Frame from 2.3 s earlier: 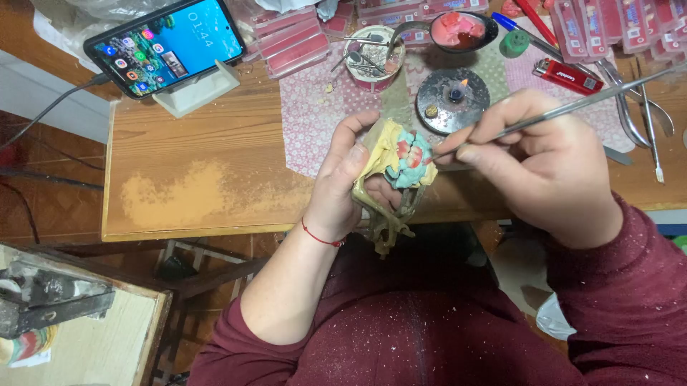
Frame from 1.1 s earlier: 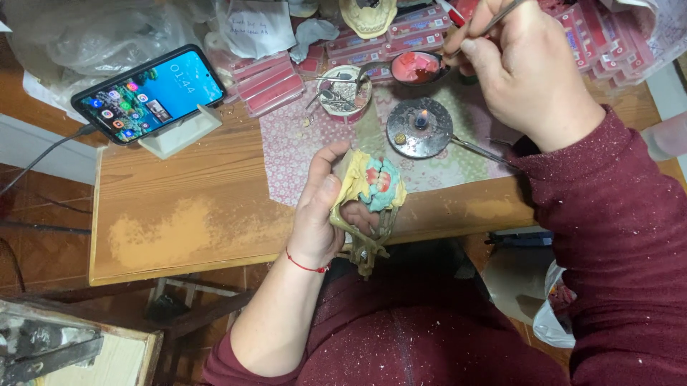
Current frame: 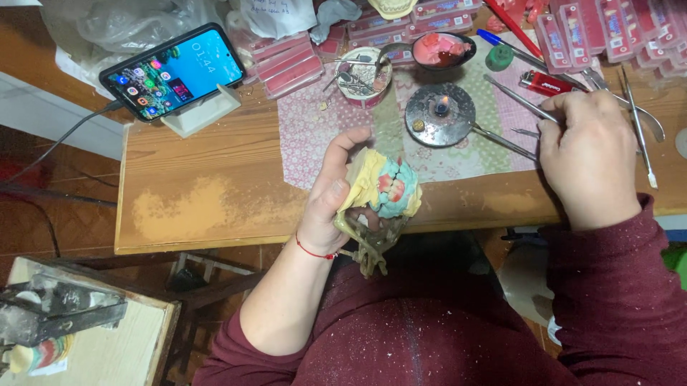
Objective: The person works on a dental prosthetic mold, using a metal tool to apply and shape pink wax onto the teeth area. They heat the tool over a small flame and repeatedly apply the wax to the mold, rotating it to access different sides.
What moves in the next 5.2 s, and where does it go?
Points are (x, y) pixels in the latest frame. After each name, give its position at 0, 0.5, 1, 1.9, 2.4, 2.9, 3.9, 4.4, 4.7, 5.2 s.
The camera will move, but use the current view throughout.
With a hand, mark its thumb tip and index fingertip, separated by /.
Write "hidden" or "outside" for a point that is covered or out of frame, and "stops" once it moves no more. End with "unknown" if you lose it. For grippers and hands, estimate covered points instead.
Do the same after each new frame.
upper dental cast with pink wax palate on brass hinge arm: (374, 180) (366, 179) (363, 179) (348, 248) (346, 246) (343, 245) (340, 220) (334, 214) (352, 208) (331, 237)
lower dental cast with yellow base on brass frame: (404, 191) (399, 187) (348, 223) (366, 304) (363, 299) (360, 299) (362, 267) (370, 238) (390, 233) (375, 251)
left hand: (340, 183)/(367, 131) (333, 189)/(358, 125) (355, 268)/(319, 139) (359, 265)/(323, 217) (345, 250)/(319, 220) (370, 297)/(322, 218) (387, 282)/(312, 206) (390, 237)/(299, 212) (343, 241)/(323, 205) (355, 228)/(320, 197)
right hand: (543, 125)/(551, 114) (540, 114)/(551, 123) (421, 268)/(439, 186) (398, 312)/(450, 182) (397, 294)/(399, 286) (398, 304)/(391, 280) (406, 259)/(406, 232) (371, 283)/(372, 198) (396, 266)/(394, 195) (389, 281)/(369, 217)

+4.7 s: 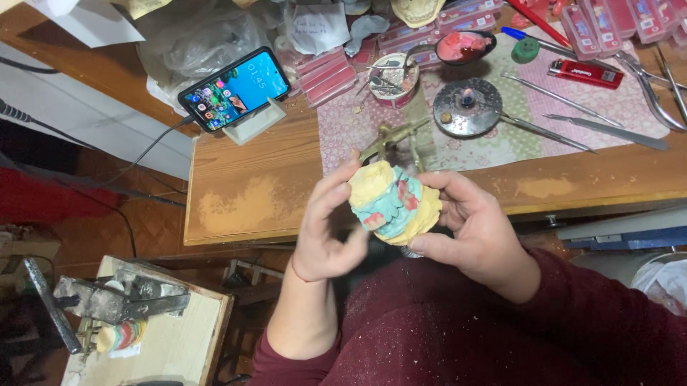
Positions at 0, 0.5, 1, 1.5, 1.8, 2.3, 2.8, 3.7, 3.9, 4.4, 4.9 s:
upper dental cast with pink wax palate on brass hinge arm: (376, 193) (358, 219) (302, 174) (307, 164) (313, 154) (329, 176) (362, 230) (145, 248) (143, 253) (174, 249) (330, 181)
lower dental cast with yellow base on brass frame: (410, 214) (398, 231) (413, 247) (407, 243) (401, 242) (388, 241) (421, 252) (295, 187) (277, 181) (247, 190) (247, 190)
left hand: (369, 224)/(349, 186) (379, 211)/(347, 180) (333, 190)/(299, 147) (332, 184)/(305, 143) (334, 179)/(311, 136) (346, 195)/(322, 154) (382, 234)/(351, 203) (170, 243)/(165, 216) (167, 249)/(157, 227) (200, 250)/(186, 226) (337, 200)/(314, 148)
right hand: (417, 245)/(414, 183) (411, 260)/(393, 204) (427, 272)/(400, 219) (412, 270)/(389, 221) (409, 269)/(388, 219) (402, 213)/(381, 172) (421, 184)/(399, 196) (274, 132)/(275, 147) (270, 128)/(261, 136) (327, 244)/(307, 200) (686, 226)/outside

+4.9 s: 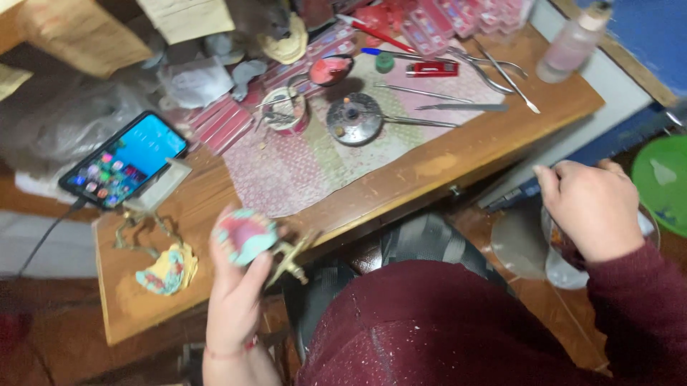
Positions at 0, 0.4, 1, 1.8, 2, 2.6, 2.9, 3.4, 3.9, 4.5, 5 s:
upper dental cast with pink wax palate on brass hinge arm: (246, 236) (303, 172) (316, 146) (306, 153) (307, 154) (306, 151) (307, 150) (308, 149) (309, 152) stops
metal wax spatula: (419, 121) (423, 123) (412, 89) (403, 101) (402, 100) (401, 98) (399, 65) (402, 71) (403, 99) (381, 134) (389, 114)
left hand: (256, 252)/(220, 209) (315, 202)/(302, 158) (307, 174)/(327, 132) (296, 179)/(320, 142) (297, 180)/(321, 145) (295, 173)/(318, 135) (295, 173)/(319, 136) (297, 172)/(320, 134) (302, 175)/(320, 135) stops
right hand: (537, 182)/(561, 198) (448, 132)/(451, 130) (399, 87)/(388, 84) (406, 81)/(392, 92) (409, 79)/(395, 90) (411, 74)/(393, 89) (408, 44)/(396, 59) (422, 47)/(400, 65) (416, 77)/(397, 91) (383, 121)/(374, 138) (366, 111)/(372, 117)

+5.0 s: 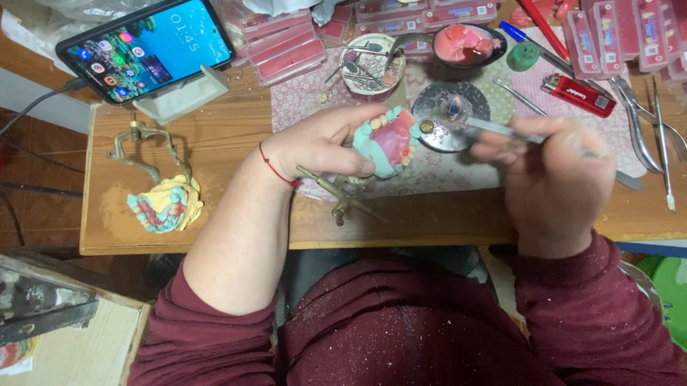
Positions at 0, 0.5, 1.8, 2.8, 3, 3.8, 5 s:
metal wax spatula: (521, 135) (521, 142) (540, 87) (537, 88) (537, 88) (560, 71) (487, 161)
left hand: (365, 169)/(410, 119) (368, 168)/(412, 123) (366, 164)/(408, 126) (363, 167)/(403, 134) (364, 168)/(404, 134) (363, 169)/(403, 131) (360, 168)/(405, 127)
right hand: (505, 128)/(501, 134) (558, 105)/(523, 138) (565, 71)/(526, 77) (562, 74)/(526, 77) (561, 75)/(526, 76) (583, 57)/(555, 66) (499, 158)/(475, 162)

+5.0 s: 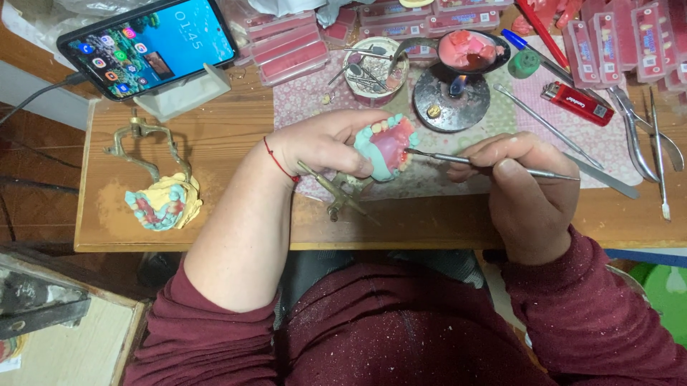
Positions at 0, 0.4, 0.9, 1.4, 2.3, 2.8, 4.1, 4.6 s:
metal wax spatula: (492, 165) (492, 172) (482, 178) (470, 191) (569, 75) (498, 154) (433, 222) (441, 222)
right hand: (504, 163)/(480, 166) (496, 173)/(478, 177) (489, 176)/(462, 177) (486, 191)/(461, 184) (598, 61)/(558, 77) (526, 132)/(497, 156) (429, 227)/(422, 215) (438, 227)/(431, 213)

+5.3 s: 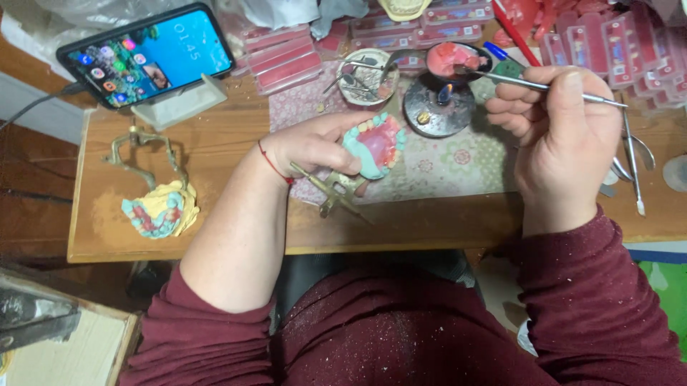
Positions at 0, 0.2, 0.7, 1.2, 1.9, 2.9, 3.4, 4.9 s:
metal wax spatula: (545, 88) (540, 87) (472, 149) (464, 162) (463, 166) (492, 150) (513, 115) (511, 118)
left hand: (354, 166)/(395, 131) (352, 169)/(395, 137) (352, 171)/(393, 137) (351, 173)/(393, 134) (352, 175)/(395, 137) (354, 173)/(394, 134) (367, 170)/(401, 136) (366, 173)/(402, 136)
right hand: (572, 76)/(536, 88) (569, 75)/(534, 87) (496, 135)/(468, 146) (478, 155)/(451, 163) (476, 160)/(453, 166) (498, 140)/(470, 148) (526, 106)/(503, 100) (537, 107)/(503, 103)

